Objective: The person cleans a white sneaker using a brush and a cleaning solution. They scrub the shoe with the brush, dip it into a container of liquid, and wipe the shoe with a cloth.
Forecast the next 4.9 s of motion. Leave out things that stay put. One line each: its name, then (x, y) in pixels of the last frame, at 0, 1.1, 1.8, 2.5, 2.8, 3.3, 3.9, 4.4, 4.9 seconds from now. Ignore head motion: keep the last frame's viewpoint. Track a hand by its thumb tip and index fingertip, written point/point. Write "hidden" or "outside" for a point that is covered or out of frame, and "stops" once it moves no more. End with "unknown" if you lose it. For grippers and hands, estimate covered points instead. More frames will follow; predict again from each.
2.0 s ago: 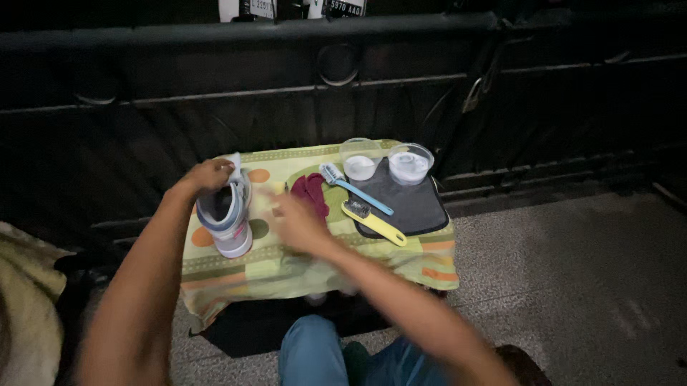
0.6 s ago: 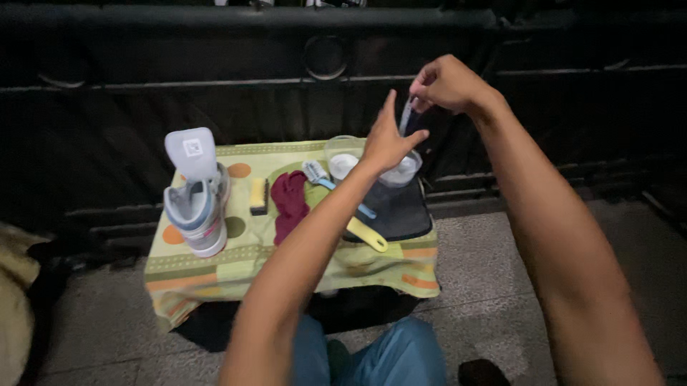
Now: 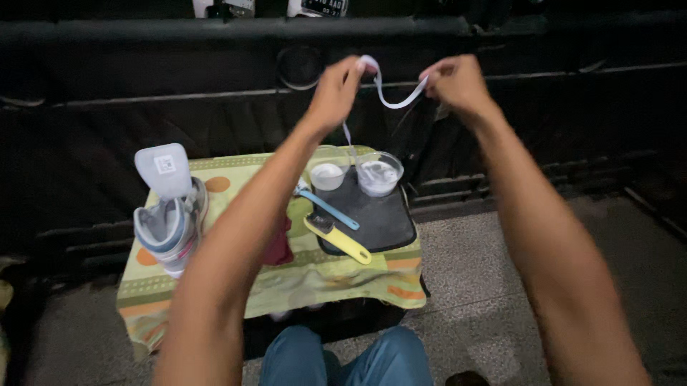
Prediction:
white shoelace: (386, 103) (309, 115) (318, 130) (313, 155) (301, 183) (283, 185) (287, 226) (295, 229) (302, 231)
left hand: (362, 67)/(376, 74) outside (322, 110)/(334, 120) (322, 144)/(328, 157) (292, 198)/(289, 175) (254, 219)/(283, 218) (278, 214)/(291, 201) (290, 216)/(291, 208) (318, 224)/(329, 219)
right hand: (430, 75)/(419, 76) (378, 137)/(367, 130) (362, 143)/(355, 147) (320, 165)/(316, 146) (310, 178)/(304, 156) (305, 128)/(306, 150) (293, 200)/(286, 201) (284, 238)/(275, 239) (302, 216)/(292, 220)

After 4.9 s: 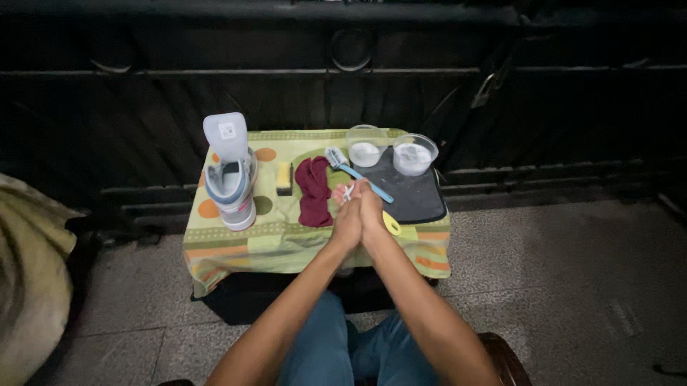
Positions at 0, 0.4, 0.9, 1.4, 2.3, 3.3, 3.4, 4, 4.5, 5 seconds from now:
white shoelace: (349, 193) hidden hidden hidden (343, 219) (350, 225) (345, 223) (343, 210) (356, 223) (355, 223)
yellow and blue scrub brush: (389, 221) (389, 221) (389, 221) (389, 221) (429, 151) (374, 188) (360, 206) (352, 224) (371, 202) (376, 200)
left hand: (362, 189)/(370, 188) (331, 197)/(342, 189) (329, 199)/(339, 203) (311, 212)/(319, 203) (331, 203)/(343, 203) (347, 210)/(351, 202) (342, 203)/(349, 196) (331, 199)/(343, 190) (350, 203)/(353, 195) (345, 207)/(352, 200)
right hand: (352, 178)/(342, 181) (339, 195)/(328, 200) (328, 203)/(315, 211) (321, 212)/(318, 189) (423, 158)/(429, 144) (372, 196)/(369, 167) (358, 219)/(351, 190) (347, 234)/(343, 213) (360, 209)/(367, 185) (358, 221)/(364, 220)

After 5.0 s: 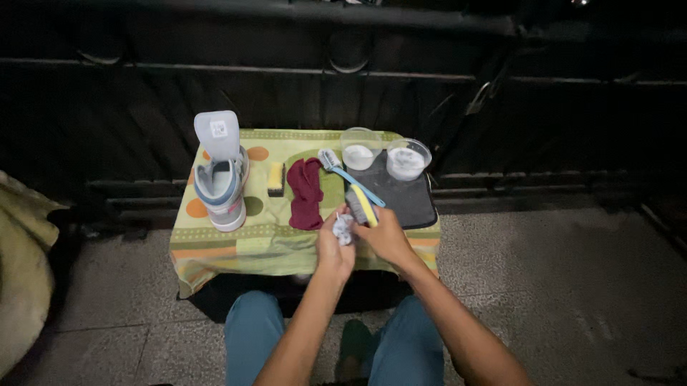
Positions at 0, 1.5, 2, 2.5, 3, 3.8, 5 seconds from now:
white shoelace: (343, 228) (337, 212) (339, 216) (337, 237) (334, 241) (325, 225) (349, 225)
yellow and blue scrub brush: (364, 209) (341, 236) (342, 233) (345, 226) (346, 230) (337, 245) (359, 218)
left hand: (335, 212)/(342, 205) (330, 206)/(341, 193) (328, 205)/(342, 195) (326, 209)/(340, 202) (322, 210)/(337, 205) (308, 209)/(326, 204) (343, 207)/(355, 202)
right hand: (346, 227)/(353, 227) (335, 238)/(329, 219) (340, 233)/(337, 217) (344, 231)/(338, 209) (339, 236)/(335, 214) (332, 250)/(321, 225) (355, 219)/(354, 191)

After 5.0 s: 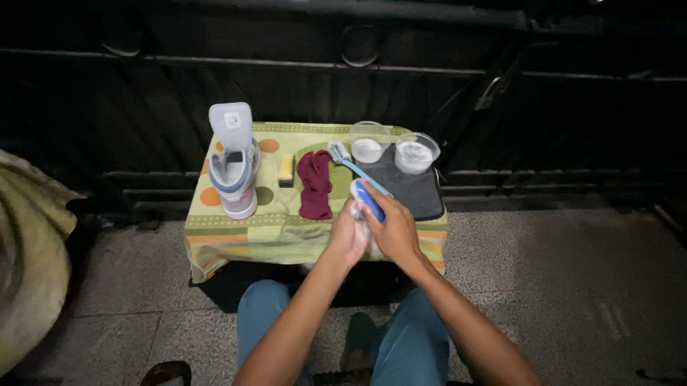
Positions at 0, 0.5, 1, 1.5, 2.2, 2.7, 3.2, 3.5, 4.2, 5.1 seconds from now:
white shoelace: (357, 213) (363, 211) (349, 213) (338, 214) (340, 217) (340, 220) (335, 221) (330, 217) (356, 217) (342, 193)
yellow and blue scrub brush: (369, 204) (379, 229) (350, 226) (343, 234) (354, 202) (353, 205) (347, 207) (367, 207) (379, 236) (370, 247)
left hand: (352, 196)/(364, 192) (358, 205)/(363, 201) (336, 208)/(348, 199) (342, 196)/(346, 192) (343, 202)/(342, 191) (341, 206)/(343, 194) (326, 200)/(349, 189) (327, 208)/(328, 198) (355, 207)/(362, 216) (349, 192)/(333, 183)
right hand: (365, 205)/(364, 178) (360, 205)/(361, 209) (342, 222)/(336, 200) (338, 230)/(334, 215) (343, 217)/(341, 201) (342, 218)/(339, 198) (336, 220)/(333, 202) (355, 214)/(355, 189) (357, 208)/(357, 217) (361, 205)/(355, 216)

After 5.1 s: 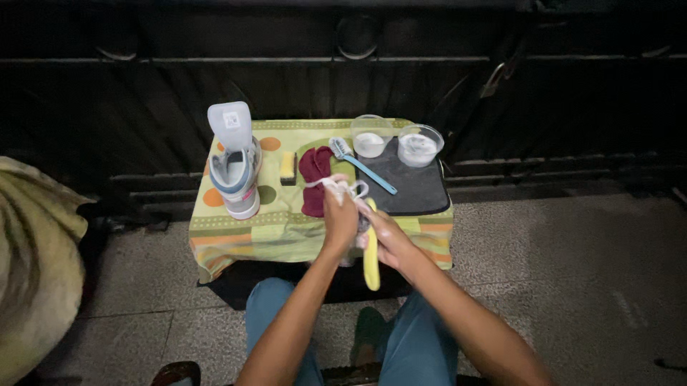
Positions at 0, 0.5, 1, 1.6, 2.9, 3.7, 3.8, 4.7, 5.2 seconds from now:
white shoelace: (340, 190) (364, 196) (375, 185) (345, 218) (339, 222) (334, 223) (331, 220) (331, 222) (333, 212)
yellow and blue scrub brush: (370, 243) (378, 229) (404, 197) (367, 224) (355, 213) (348, 217) (341, 232) stops
left hand: (347, 189)/(331, 180) (364, 198)/(363, 202) (325, 184)/(347, 177) (343, 208)/(341, 197) (339, 196)/(347, 192) (338, 193)/(346, 190) (338, 194)/(345, 191) (335, 200)/(341, 189) (344, 203)/(348, 192)
right hand: (360, 201)/(354, 212) (368, 195)/(364, 198) (369, 176)/(373, 175) (344, 208)/(353, 183) (346, 222)/(339, 195) (342, 232)/(332, 208) (339, 237)/(330, 211) (334, 240)/(324, 219) (338, 236)/(327, 218)

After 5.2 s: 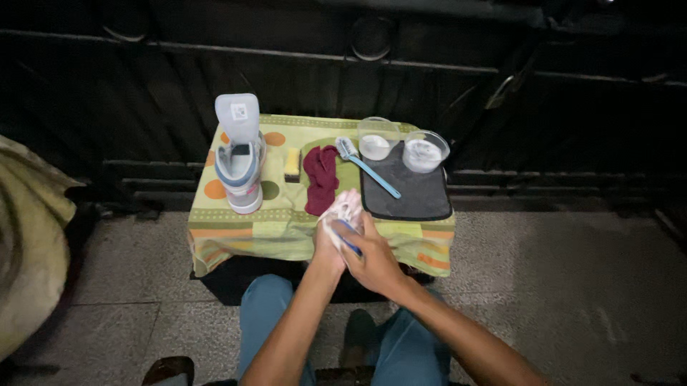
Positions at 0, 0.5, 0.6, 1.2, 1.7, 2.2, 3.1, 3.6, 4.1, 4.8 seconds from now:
white shoelace: (340, 216) (347, 209) (350, 214) (356, 213) (347, 222) (341, 217) (339, 218) (349, 217) (348, 227) (350, 227)
yellow and blue scrub brush: (350, 236) (363, 218) (370, 216) (380, 198) (369, 204) (364, 208) (353, 227) (375, 202) (373, 253) (367, 225)
left hand: (352, 207)/(356, 196) (351, 202)/(361, 187) (355, 202)/(363, 184) (360, 190)/(364, 185) (347, 205)/(355, 192) (338, 194)/(351, 187) (343, 204)/(353, 198) (339, 197)/(351, 201) (343, 202)/(353, 203) (354, 211)/(364, 210)
right hand: (347, 240)/(336, 221) (360, 227)/(350, 208) (362, 230)/(352, 211) (365, 218)/(358, 195) (355, 221)/(345, 205) (351, 225)/(340, 206) (349, 231)/(341, 214) (364, 202)/(367, 178) (351, 225)/(350, 214) (359, 224)/(362, 209)

